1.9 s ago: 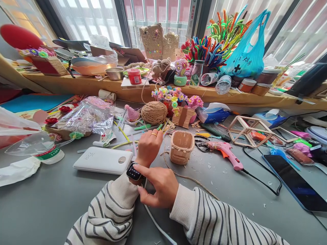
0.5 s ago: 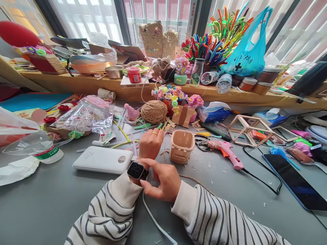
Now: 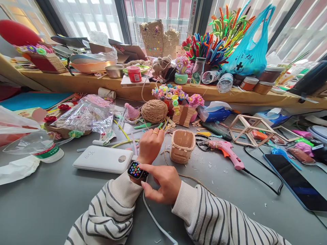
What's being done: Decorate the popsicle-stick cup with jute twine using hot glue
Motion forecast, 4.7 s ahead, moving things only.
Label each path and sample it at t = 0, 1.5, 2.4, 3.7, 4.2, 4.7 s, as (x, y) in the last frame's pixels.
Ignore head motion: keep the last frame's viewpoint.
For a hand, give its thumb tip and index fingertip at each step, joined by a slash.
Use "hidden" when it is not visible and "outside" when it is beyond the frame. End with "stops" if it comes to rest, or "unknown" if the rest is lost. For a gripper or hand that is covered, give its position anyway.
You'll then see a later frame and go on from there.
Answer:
right hand: (143, 185)/(138, 168) (133, 190)/(133, 165) (150, 187)/(145, 168) (144, 192)/(141, 165) stops

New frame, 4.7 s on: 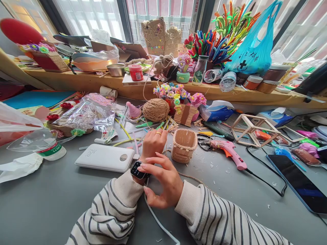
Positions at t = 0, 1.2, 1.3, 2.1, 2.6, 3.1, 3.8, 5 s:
right hand: (147, 191)/(141, 168) (142, 195)/(139, 166) (142, 195)/(139, 166) (141, 196)/(137, 167) (142, 195)/(140, 164) (143, 193)/(140, 164) (146, 190)/(140, 167) (147, 187)/(139, 167)

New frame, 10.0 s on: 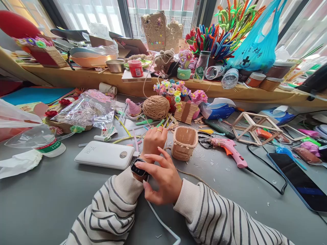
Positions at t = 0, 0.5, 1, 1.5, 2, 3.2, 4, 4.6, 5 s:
right hand: (149, 182)/(138, 167) (148, 183)/(138, 166) (149, 183)/(138, 166) (150, 182)/(141, 165) (151, 181)/(140, 165) (150, 181)/(141, 166) (149, 182)/(140, 167) (149, 182)/(145, 161) (149, 182)/(144, 162)

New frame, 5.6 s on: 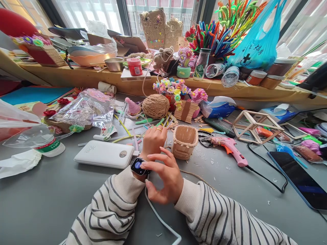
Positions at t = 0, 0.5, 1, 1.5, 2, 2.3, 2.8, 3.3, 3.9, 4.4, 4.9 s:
left hand: (165, 130)/(163, 134) (164, 130)/(163, 134) (165, 131)/(164, 133) (165, 132)/(164, 133) (164, 131)/(164, 131) (159, 127)/(158, 126) (168, 133)/(173, 129) (170, 137)/(177, 132) (172, 139)/(179, 136) stops
right hand: (149, 183)/(141, 167) (149, 183)/(144, 163) (184, 169)/(174, 161) (187, 170)/(178, 165) (184, 170)/(176, 165) (185, 168)/(177, 163) (200, 141)/(200, 134) (203, 138)/(200, 134) (205, 137)/(201, 133) (204, 146)/(202, 136) (158, 197)/(146, 187)

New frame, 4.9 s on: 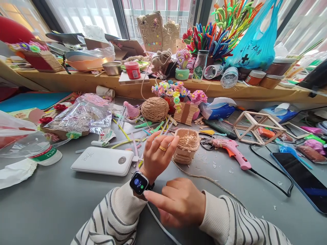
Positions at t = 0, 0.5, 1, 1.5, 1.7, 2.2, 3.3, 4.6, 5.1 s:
left hand: (173, 143)/(179, 138) (173, 143)/(179, 139) (174, 142)/(178, 139) (174, 143)/(179, 139) (174, 142)/(179, 138) (184, 130)/(189, 128) (185, 125)/(189, 125) (191, 131)/(193, 129) (188, 129)/(193, 127)
right hand: (159, 207)/(146, 197) (156, 205)/(139, 195) (154, 212)/(138, 202) (152, 217)/(137, 206) (154, 216)/(138, 206) (187, 165)/(178, 159) (214, 126)/(208, 124) (205, 132)/(202, 130) (207, 132)/(203, 129)

